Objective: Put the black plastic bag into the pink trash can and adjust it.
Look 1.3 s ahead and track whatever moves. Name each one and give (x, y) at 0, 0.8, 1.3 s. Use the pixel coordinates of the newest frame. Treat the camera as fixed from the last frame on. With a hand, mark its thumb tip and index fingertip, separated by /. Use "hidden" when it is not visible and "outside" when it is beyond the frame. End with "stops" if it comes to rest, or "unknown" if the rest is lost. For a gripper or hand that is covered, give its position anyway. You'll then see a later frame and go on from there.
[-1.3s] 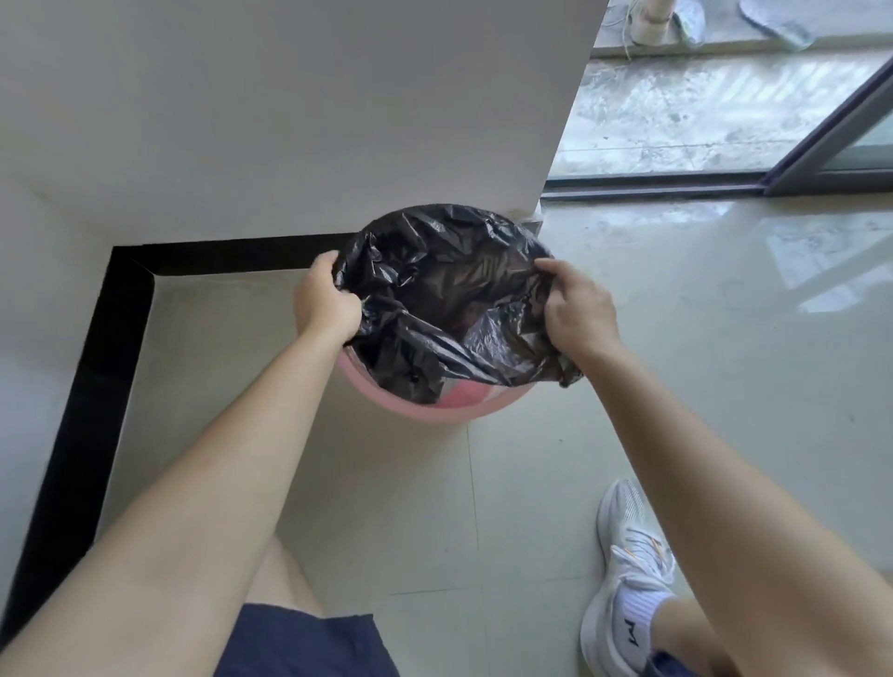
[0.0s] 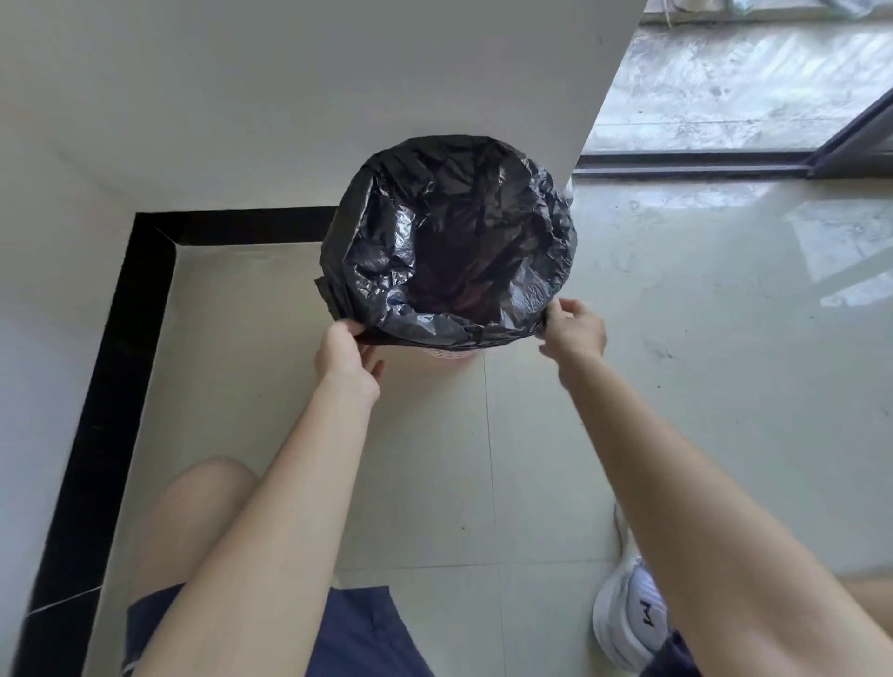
black plastic bag: (448, 243) (446, 263) (435, 255)
left hand: (366, 329)/(367, 329) (386, 289)/(344, 250) (434, 325)/(401, 309)
right hand: (550, 298)/(548, 300) (529, 298)/(554, 232) (511, 277)/(526, 228)

